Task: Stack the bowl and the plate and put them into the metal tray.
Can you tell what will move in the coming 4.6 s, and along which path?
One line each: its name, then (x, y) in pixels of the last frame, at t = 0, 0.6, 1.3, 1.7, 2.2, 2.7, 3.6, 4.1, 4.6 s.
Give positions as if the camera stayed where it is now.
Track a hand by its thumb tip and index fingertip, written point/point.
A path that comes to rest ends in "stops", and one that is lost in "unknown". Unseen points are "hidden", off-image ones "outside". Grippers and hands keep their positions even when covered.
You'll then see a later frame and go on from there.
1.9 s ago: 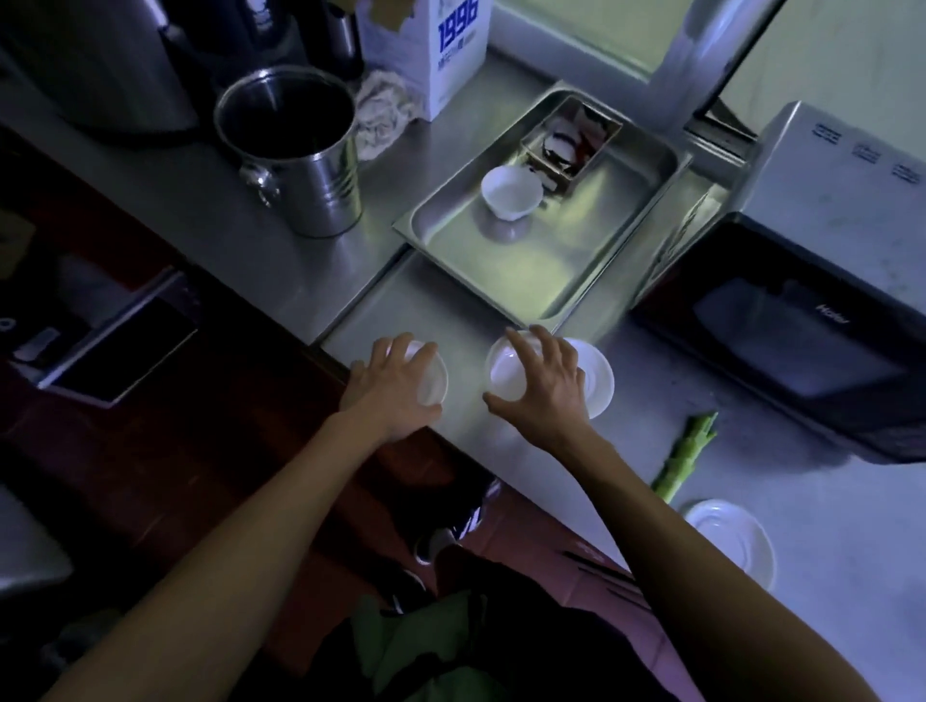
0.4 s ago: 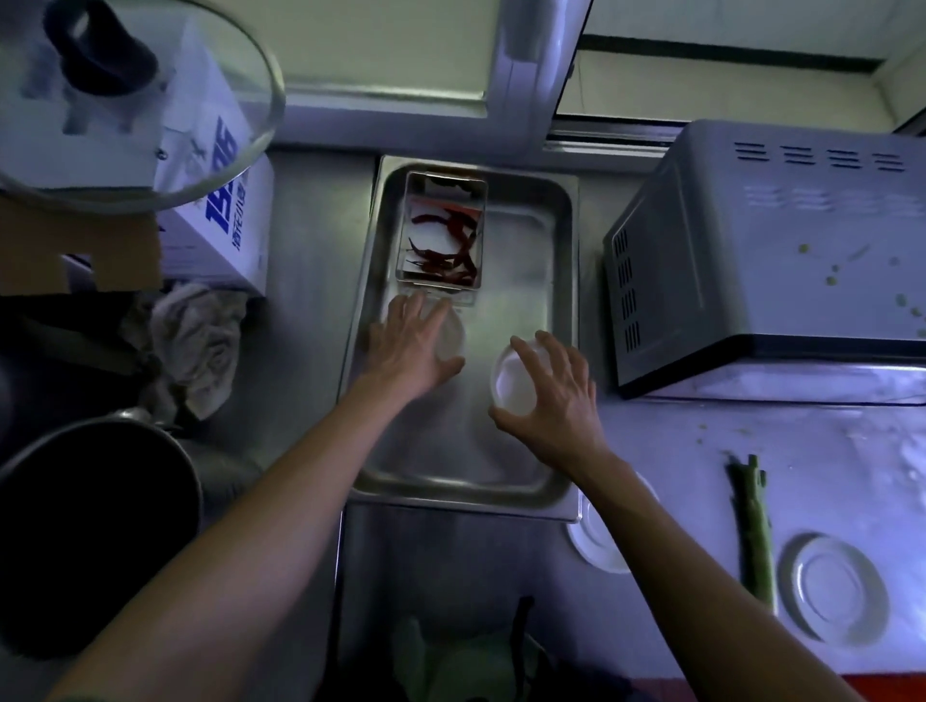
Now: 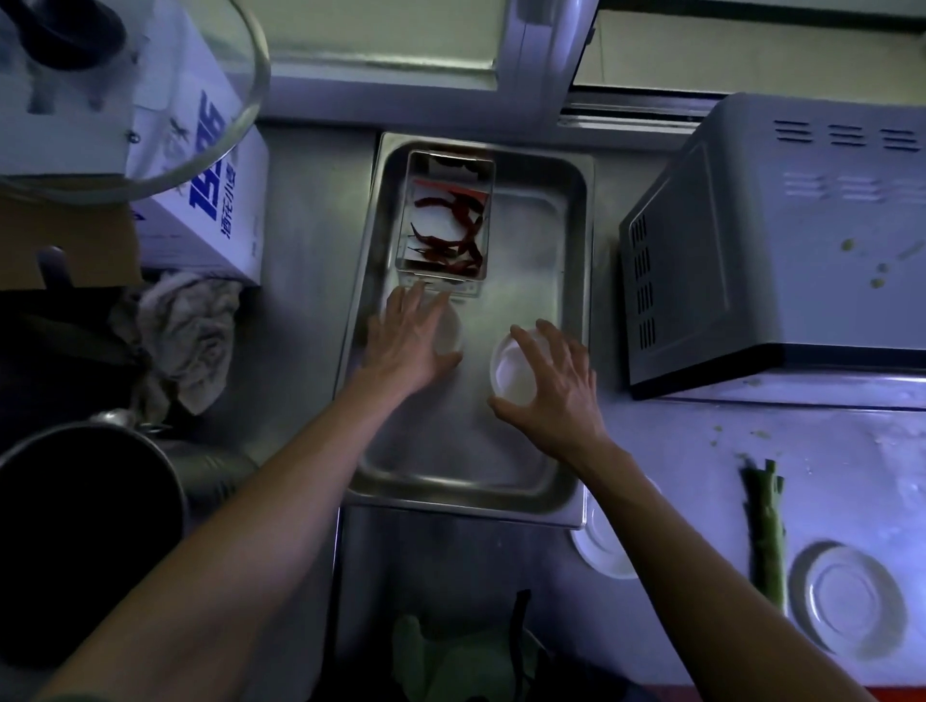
small white bowl: (527, 368) (524, 365) (423, 328) stops
small white plate: (609, 533) (609, 533) (609, 533) (609, 533) (609, 533) (609, 533) (609, 533) (609, 533) (628, 517)
left hand: (459, 355)/(442, 288) (457, 360)/(442, 300) (360, 366)/(355, 330) (364, 359)/(357, 322) (366, 365)/(363, 329) (484, 425)/(490, 382) (647, 638)/(659, 586) (648, 590)/(666, 530) (655, 584)/(666, 492)
right hand: (491, 403)/(518, 327) (489, 397)/(517, 323) (400, 365)/(408, 289) (386, 366)/(400, 301) (396, 370)/(412, 310) (518, 459)/(551, 406) (700, 675)/(747, 623) (715, 665)/(757, 614) (704, 610)/(740, 563)

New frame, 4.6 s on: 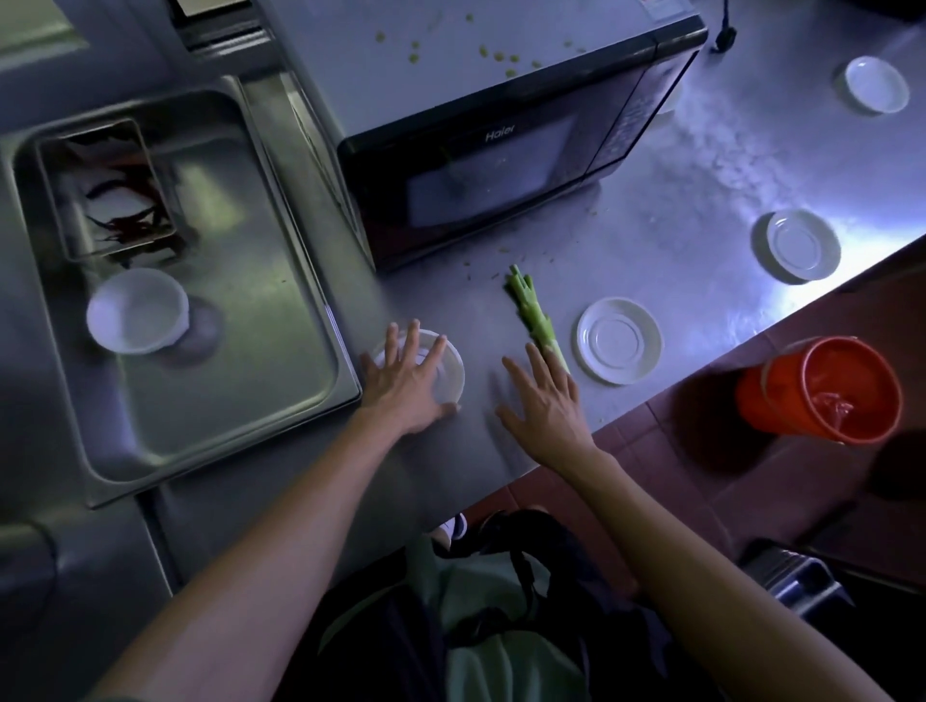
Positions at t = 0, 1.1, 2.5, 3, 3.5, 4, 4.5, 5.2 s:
small white plate: (420, 371) (530, 348) (274, 341) (244, 370) (261, 351) (243, 360) hidden hidden
small white plate: (619, 340) (611, 343) (397, 313) (342, 324) (338, 317) (280, 317) (246, 347) (255, 350)
left hand: (461, 409)/(440, 334) (569, 387)/(544, 311) (334, 370)/(270, 291) (297, 394)/(250, 324) (307, 376)/(268, 312) (237, 380)/(208, 340) (167, 409)/(160, 378) (189, 413)/(173, 383)
right hand: (498, 406)/(510, 354) (592, 375)/(602, 302) (379, 378)/(367, 281) (312, 384)/(308, 290) (305, 371)/(307, 281) (249, 375)/(243, 282) (221, 404)/(204, 321) (228, 392)/(225, 320)

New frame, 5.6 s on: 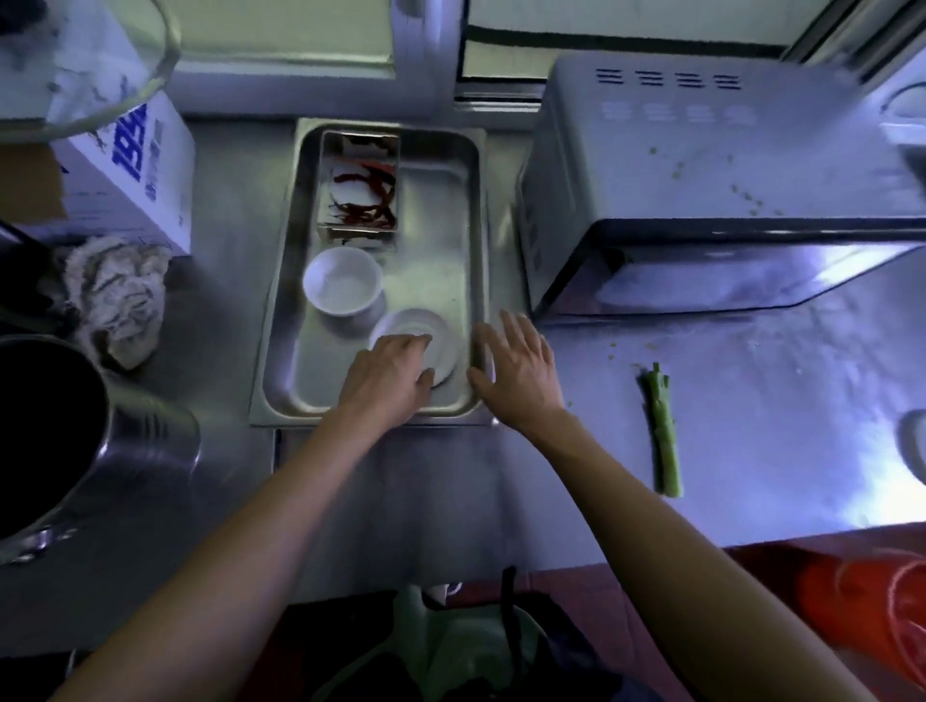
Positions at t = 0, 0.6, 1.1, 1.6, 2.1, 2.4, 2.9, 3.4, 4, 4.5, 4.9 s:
small white plate: (917, 444) (917, 444) (917, 444) (917, 444) (917, 444) (917, 444) (916, 440) (905, 357) (875, 301) (866, 295) (868, 293)
left hand: (430, 372)/(425, 338) (710, 491)/(701, 450) outside/(917, 588) outside outside outside outside/(913, 386) (914, 345)/(893, 329) (856, 289)/(845, 254) (850, 280)/(835, 226) (861, 281)/(839, 230)
right hand: (471, 369)/(483, 324) (776, 542)/(798, 500) outside outside outside outside (918, 455)/outside (924, 375)/outside (891, 317)/(895, 268) (880, 308)/(885, 258) (880, 307)/(886, 257)

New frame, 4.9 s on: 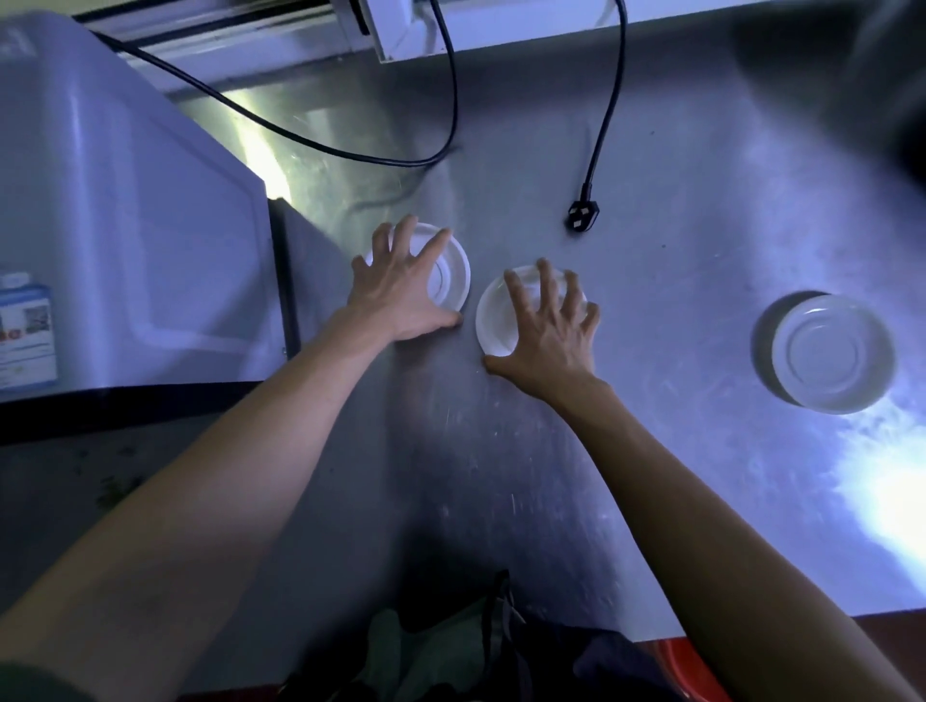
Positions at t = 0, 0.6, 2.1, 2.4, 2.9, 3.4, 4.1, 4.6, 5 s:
small white plate: (528, 317) (466, 417) outside outside outside outside outside outside outside
small white plate: (420, 272) (349, 434) outside outside outside outside outside outside outside
left hand: (459, 323)/(444, 234) (403, 485)/(368, 389) outside outside outside outside outside outside outside
right hand: (488, 362)/(516, 273) (430, 471)/(449, 374) outside outside outside outside outside outside outside

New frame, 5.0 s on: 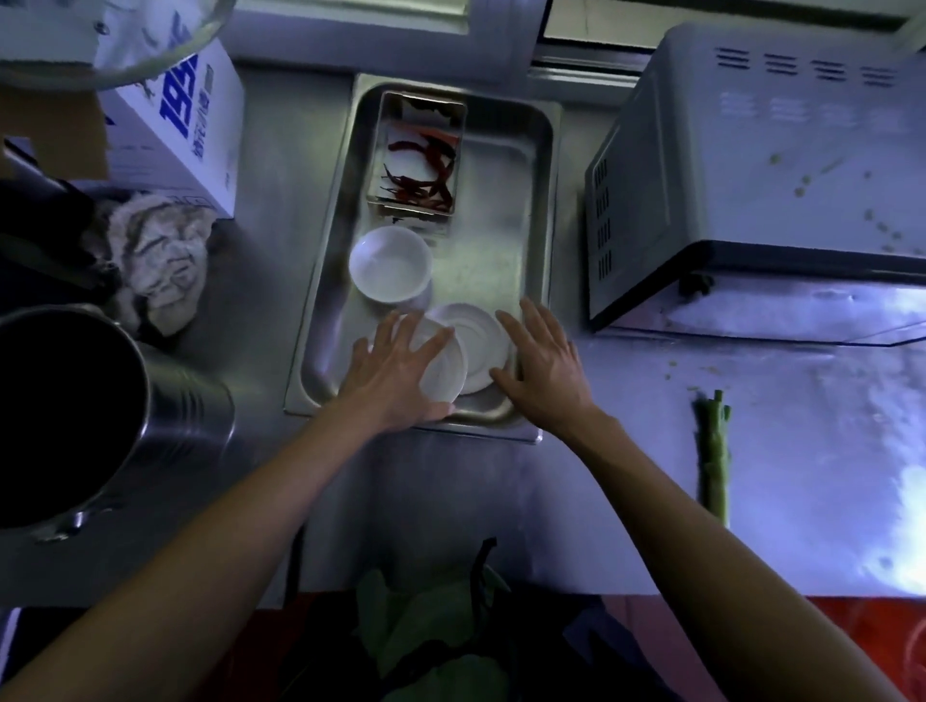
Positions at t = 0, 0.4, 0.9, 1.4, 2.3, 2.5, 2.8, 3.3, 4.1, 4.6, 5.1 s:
small white plate: (421, 363) (465, 340) (464, 345) (461, 352) stops
left hand: (455, 411)/(448, 326) (493, 385)/(492, 307) (496, 387)/(490, 313) (588, 361)/(578, 308) (792, 560)/(801, 493) (832, 624)/(843, 557) (884, 656)/(891, 596) outside outside outside outside
right hand: (493, 370)/(505, 310) (554, 388)/(573, 334) (569, 409)/(587, 355) (651, 425)/(676, 369) (867, 613)/(915, 561) (890, 682)/outside outside outside outside outside outside

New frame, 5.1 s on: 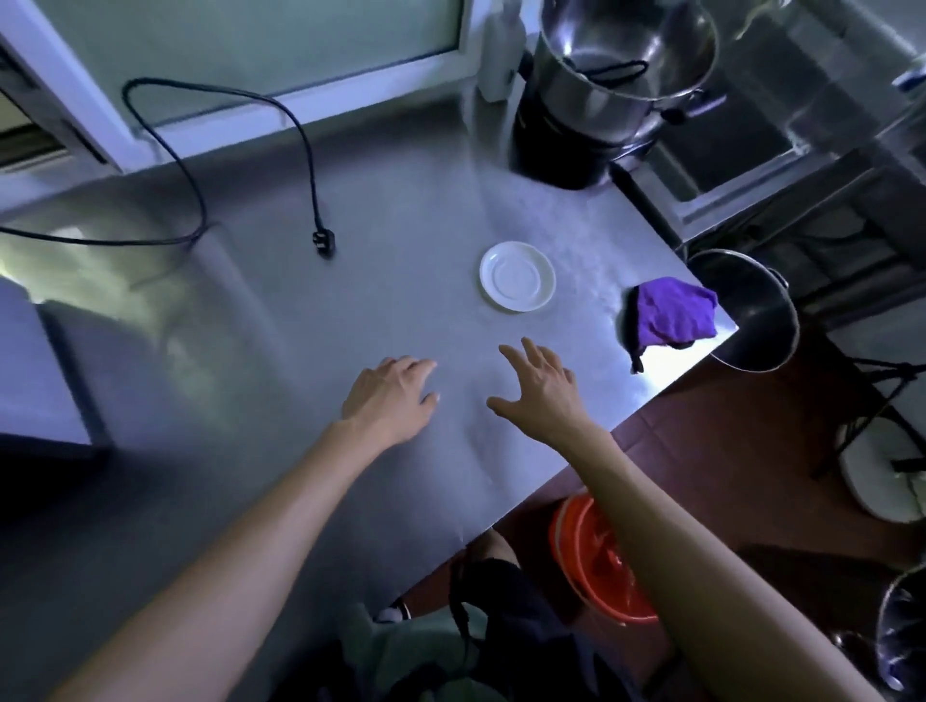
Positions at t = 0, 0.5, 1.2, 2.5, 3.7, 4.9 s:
small white plate: (518, 276) (518, 276) (482, 281) outside outside outside
left hand: (434, 389)/(430, 358) (481, 327)/(468, 309) (453, 321)/(437, 310) outside outside outside
right hand: (491, 398)/(507, 344) (503, 321)/(508, 261) (472, 319)/(459, 255) outside outside outside

